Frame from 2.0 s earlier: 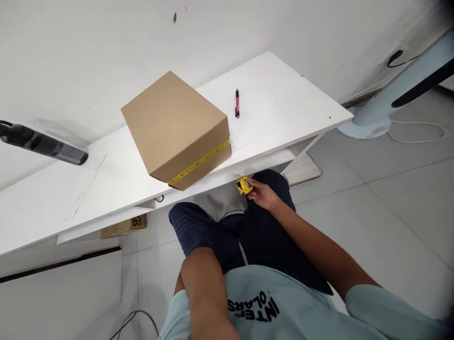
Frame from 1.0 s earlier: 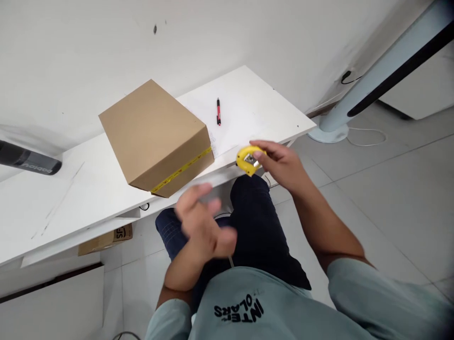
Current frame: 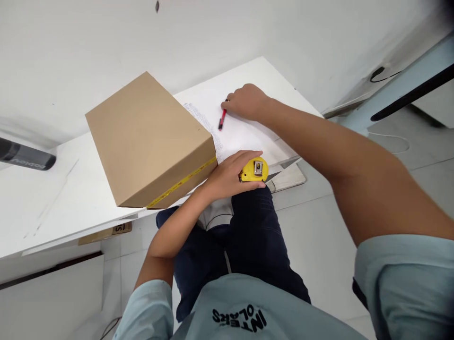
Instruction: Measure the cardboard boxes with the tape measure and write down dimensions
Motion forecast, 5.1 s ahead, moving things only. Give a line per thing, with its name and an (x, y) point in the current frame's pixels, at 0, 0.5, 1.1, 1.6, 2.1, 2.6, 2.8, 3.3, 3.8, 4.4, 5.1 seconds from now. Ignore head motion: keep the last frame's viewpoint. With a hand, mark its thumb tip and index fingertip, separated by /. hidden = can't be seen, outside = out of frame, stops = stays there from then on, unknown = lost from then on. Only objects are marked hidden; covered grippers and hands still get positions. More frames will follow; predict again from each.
yellow tape measure: (255, 171) (253, 170) (252, 171) (252, 172) (252, 172) (252, 171) (253, 172) (253, 171) (253, 171) (254, 174) (205, 183)
red and black pen: (223, 115) (249, 122) (242, 129) (241, 130) (242, 129) (242, 126) (243, 127) (244, 125) (244, 124) (245, 128) (234, 146)
left hand: (263, 184)/(263, 153) (262, 184)/(263, 156) (261, 186)/(263, 158) (262, 186)/(263, 158) (261, 186)/(263, 158) (261, 185)/(264, 158) (262, 185)/(264, 158) (261, 184)/(264, 158) (261, 185)/(264, 157) (262, 187)/(266, 158) (211, 206)/(207, 171)
right hand: (222, 109)/(226, 109) (218, 125)/(225, 135) (211, 141)/(225, 148) (212, 142)/(224, 149) (212, 142)/(225, 148) (214, 139)/(227, 148) (216, 137)/(227, 146) (218, 135)/(229, 146) (219, 134)/(231, 145) (232, 118)/(229, 117) (229, 161)/(189, 134)

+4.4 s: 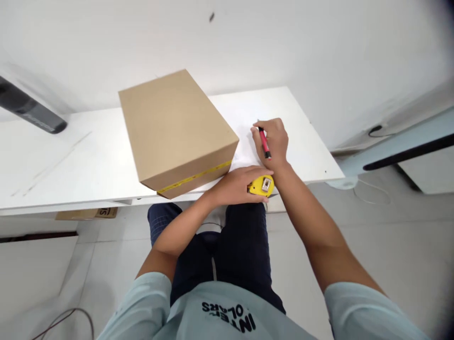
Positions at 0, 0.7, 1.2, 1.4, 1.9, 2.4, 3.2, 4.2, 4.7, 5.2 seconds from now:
cardboard box with yellow tape: (179, 133) (179, 133) (179, 133) (179, 133) (179, 133) (179, 133) (179, 133) (188, 151) (171, 173) (171, 173)
yellow tape measure: (262, 186) (228, 179) (212, 122) (261, 90) (245, 121) (244, 122) (272, 192) (209, 213) (299, 129) (217, 173)
red and black pen: (264, 142) (261, 153) (255, 177) (249, 200) stops
left hand: (268, 200)/(277, 174) (227, 202)/(233, 168) (183, 155)/(180, 133) (128, 155)/(130, 145) (122, 175)/(130, 164) (130, 177)/(136, 156) (137, 225)/(149, 226) (132, 102)/(137, 109) (71, 181)/(58, 150) (171, 190)/(187, 166)
right hand: (254, 130)/(250, 128) (265, 162)/(225, 131) (221, 104)/(203, 90) (275, 77)/(237, 58) (272, 101)/(243, 100) (273, 107)/(246, 104) (290, 203)/(278, 148) (208, 201)/(220, 169) (323, 108)/(300, 113) (227, 165)/(219, 146)

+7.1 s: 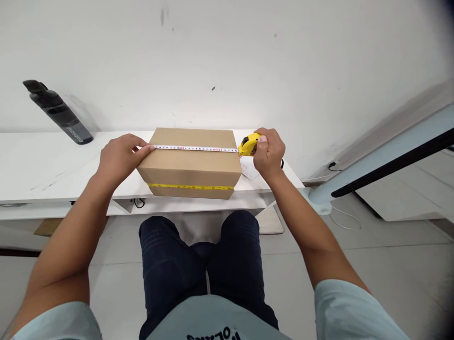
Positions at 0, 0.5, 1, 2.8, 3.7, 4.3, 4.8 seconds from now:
cardboard box with yellow tape: (191, 163) (191, 163) (191, 163) (203, 168) (208, 162) stops
yellow tape measure: (250, 144) (251, 144) (254, 219) (251, 207) (246, 215) (238, 181) (220, 187)
left hand: (152, 146)/(148, 152) (150, 146)/(150, 141) (231, 209)/(235, 208) unknown
right hand: (265, 137)/(251, 135) (268, 139)/(254, 134) (271, 232)/(251, 202) (260, 183)/(259, 165) (232, 231)/(259, 194) (229, 193)/(254, 186) (211, 200)/(235, 179)

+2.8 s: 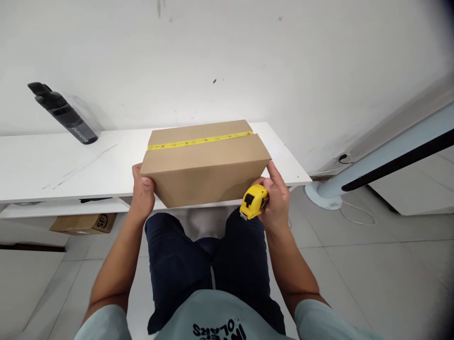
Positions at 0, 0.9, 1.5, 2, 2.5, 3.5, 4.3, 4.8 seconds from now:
yellow tape measure: (254, 201) (246, 210) (240, 175) (222, 183) (239, 195) (243, 191) (246, 189) (250, 187)
right hand: (263, 177)/(262, 158) (234, 226)/(261, 187) (230, 187)/(255, 179) (212, 195)/(235, 173) (218, 199)/(246, 182) (221, 195)/(247, 175) (225, 192)/(246, 171) (227, 192)/(250, 171)

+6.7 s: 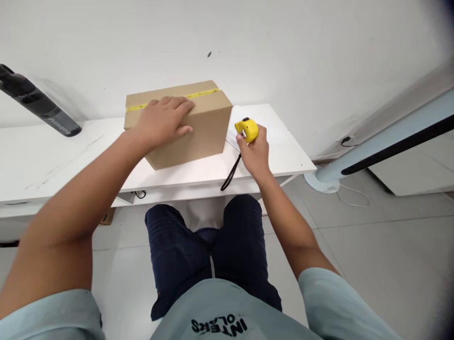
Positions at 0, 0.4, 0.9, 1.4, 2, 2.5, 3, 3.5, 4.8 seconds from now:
cardboard box with yellow tape: (182, 123) (162, 111) stops
yellow tape measure: (247, 129) (227, 123) (258, 111) (234, 117) (223, 115) stops
red and black pen: (249, 128) (249, 128) (249, 128) (249, 128) (257, 110) (235, 148) (233, 151) (235, 150) (238, 150)
white sheet of paper with notes: (236, 143) (236, 143) (232, 143) (232, 147) (234, 143) (225, 143) stops
left hand: (198, 130)/(197, 109) (215, 133)/(218, 126) (220, 147)/(220, 151) (219, 151)/(221, 144) stops
right hand: (238, 136)/(247, 125) (228, 124)/(225, 118) (259, 112)/(254, 107) (238, 122)/(234, 112) (247, 129)/(254, 131) (220, 144)/(227, 159) (216, 149)/(226, 162) stops

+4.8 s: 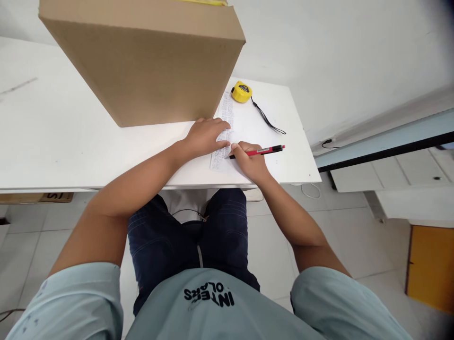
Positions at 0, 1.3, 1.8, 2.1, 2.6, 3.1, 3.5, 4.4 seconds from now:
cardboard box with yellow tape: (147, 59) (147, 59) (147, 70) (138, 81) (136, 119) (175, 125) stops
yellow tape measure: (241, 93) (241, 93) (241, 93) (241, 93) (241, 93) (246, 82) outside hidden
red and black pen: (258, 152) (387, 171) (269, 161) (275, 145) (294, 139) stops
left hand: (226, 143)/(228, 130) (208, 101)/(211, 72) (151, 73)/(134, 20) (130, 84)/(115, 34) (113, 148)/(103, 86) (124, 149)/(117, 91) (172, 143)/(168, 83) unknown
right hand: (229, 141)/(234, 159) (249, 126)/(235, 139) (228, 137)/(225, 124) (229, 119)/(229, 118) (240, 94)/(249, 86) (232, 90)/(240, 79) outside/(358, 40) (446, 2)/outside

